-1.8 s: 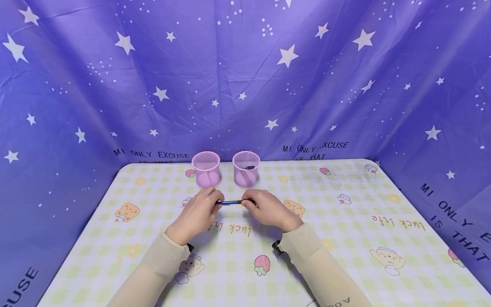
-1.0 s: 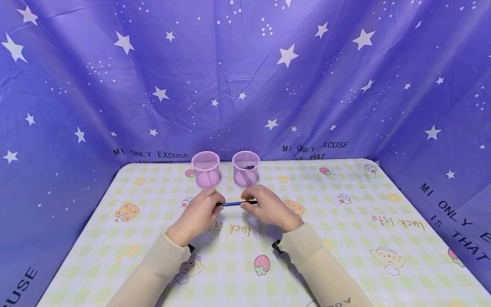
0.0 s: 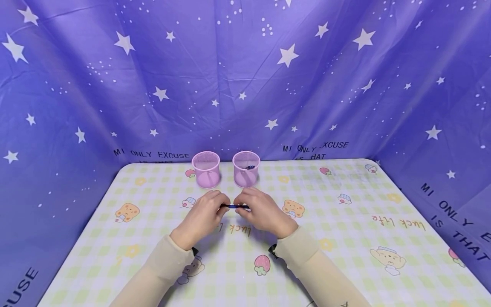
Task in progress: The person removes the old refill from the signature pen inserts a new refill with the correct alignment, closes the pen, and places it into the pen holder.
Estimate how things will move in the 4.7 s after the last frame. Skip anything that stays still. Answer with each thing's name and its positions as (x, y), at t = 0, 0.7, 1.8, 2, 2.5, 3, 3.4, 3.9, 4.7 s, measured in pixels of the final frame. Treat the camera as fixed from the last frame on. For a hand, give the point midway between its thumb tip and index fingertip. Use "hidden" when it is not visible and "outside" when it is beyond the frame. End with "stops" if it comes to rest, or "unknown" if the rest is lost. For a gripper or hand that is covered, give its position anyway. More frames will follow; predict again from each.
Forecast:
dark blue signature pen: (237, 206) (239, 207) (244, 193) (247, 189) (253, 177) (257, 168) (264, 160) (264, 152) (260, 160)
left hand: (234, 208) (236, 210) (234, 193) (235, 189) (242, 181) (243, 177) (243, 171) (245, 170) (248, 168)
right hand: (241, 209) (240, 210) (251, 196) (253, 192) (259, 181) (264, 172) (270, 159) (271, 152) (270, 157)

